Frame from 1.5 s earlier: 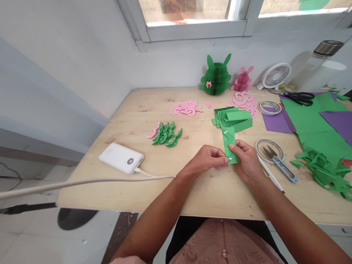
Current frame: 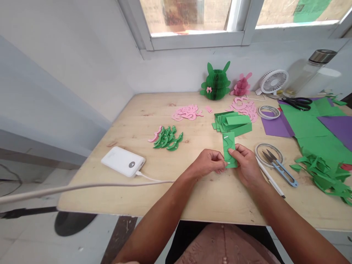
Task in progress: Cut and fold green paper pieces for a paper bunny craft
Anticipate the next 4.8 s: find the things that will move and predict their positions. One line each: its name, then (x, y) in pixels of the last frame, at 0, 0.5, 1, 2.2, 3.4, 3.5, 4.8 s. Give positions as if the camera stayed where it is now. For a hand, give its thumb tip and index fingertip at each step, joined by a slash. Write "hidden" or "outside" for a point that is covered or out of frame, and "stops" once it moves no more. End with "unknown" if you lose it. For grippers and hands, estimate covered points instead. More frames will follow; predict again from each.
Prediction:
green paper strip with traced shapes: (230, 150) (230, 151) (230, 150) (225, 154) (223, 155) stops
left hand: (233, 166)/(224, 168) (233, 166)/(224, 168) (233, 166)/(225, 167) (218, 144)/(217, 146) (218, 145)/(215, 148) stops
right hand: (227, 149)/(230, 152) (228, 149)/(230, 152) (227, 150)/(230, 152) (222, 153)/(224, 155) (221, 154)/(223, 157) stops

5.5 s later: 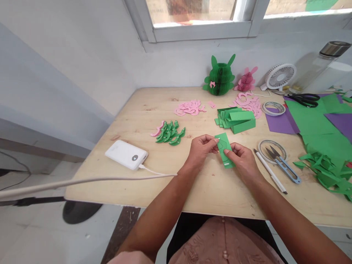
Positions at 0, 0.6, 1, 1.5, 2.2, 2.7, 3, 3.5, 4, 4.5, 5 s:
green paper strip with traced shapes: (224, 150) (225, 150) (225, 150) (225, 150) (228, 150) (228, 153) (227, 155) (225, 158) (221, 165) (219, 167) (219, 168)
left hand: (221, 139)/(216, 144) (221, 139)/(217, 144) (222, 139)/(217, 144) (222, 140)/(217, 144) (215, 145)/(220, 144) (220, 156)/(225, 157) (221, 158)/(226, 161) (219, 157)/(220, 161) (217, 162)/(217, 168) (216, 166)/(214, 172) (218, 168)/(211, 172)
right hand: (223, 152)/(224, 153) (222, 151)/(225, 153) (223, 150)/(225, 153) (223, 151)/(225, 153) (225, 149)/(226, 152) (224, 153)/(225, 154) (223, 154)/(225, 157) (235, 153)/(233, 159) (232, 166)/(227, 165) (231, 171)/(220, 166) (228, 171)/(219, 168)

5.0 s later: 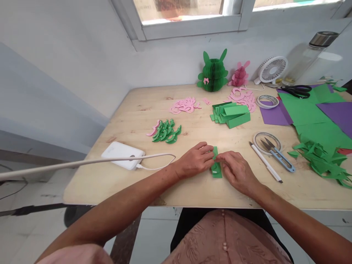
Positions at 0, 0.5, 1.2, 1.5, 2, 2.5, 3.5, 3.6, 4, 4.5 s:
left hand: (214, 162)/(209, 167) (215, 164)/(208, 166) (208, 168)/(212, 164) (206, 167)/(212, 164) (204, 165)/(210, 159) (203, 164)/(209, 159) (202, 164)/(210, 161) (202, 164)/(210, 161) (205, 165)/(210, 161) (207, 170)/(210, 162)
right hand: (225, 165)/(216, 162) (223, 166)/(214, 163) (222, 166)/(213, 163) (220, 166)/(213, 163) (220, 165)/(213, 163) (220, 166)/(213, 163) (218, 168)/(211, 166) (217, 169)/(211, 166) (215, 170)/(211, 166) (213, 170)/(212, 166)

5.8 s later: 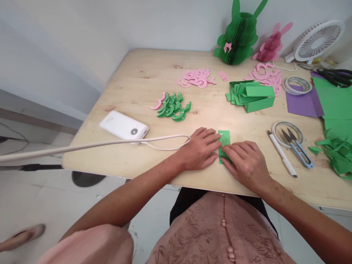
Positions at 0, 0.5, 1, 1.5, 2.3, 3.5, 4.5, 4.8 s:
right hand: (224, 156)/(222, 152) (224, 156)/(223, 152) (227, 156)/(221, 151) (225, 157)/(221, 152) (224, 157)/(222, 151) (263, 149)/(260, 143) unknown

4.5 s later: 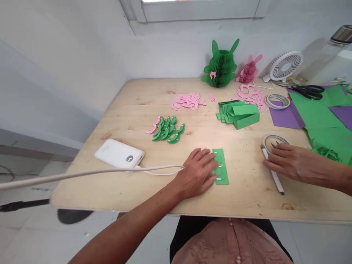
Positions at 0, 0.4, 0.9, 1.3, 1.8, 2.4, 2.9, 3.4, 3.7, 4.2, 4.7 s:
white pen: hidden hidden (240, 144) (240, 151) (233, 159) (246, 143) (238, 142) stops

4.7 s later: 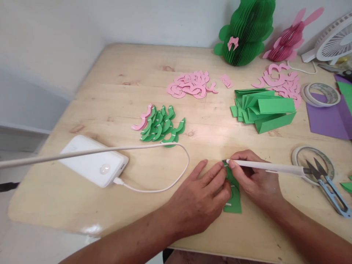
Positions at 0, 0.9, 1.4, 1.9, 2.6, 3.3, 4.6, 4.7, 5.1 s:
white pen: (267, 166) (267, 168) (268, 169) (269, 169) (271, 170) (272, 171) stops
right hand: (231, 161)/(231, 165) (232, 163)/(231, 166) (232, 163)/(232, 166) (233, 163)/(233, 166) (235, 165)/(235, 168) (236, 165)/(236, 168) (238, 167)/(238, 172) stops

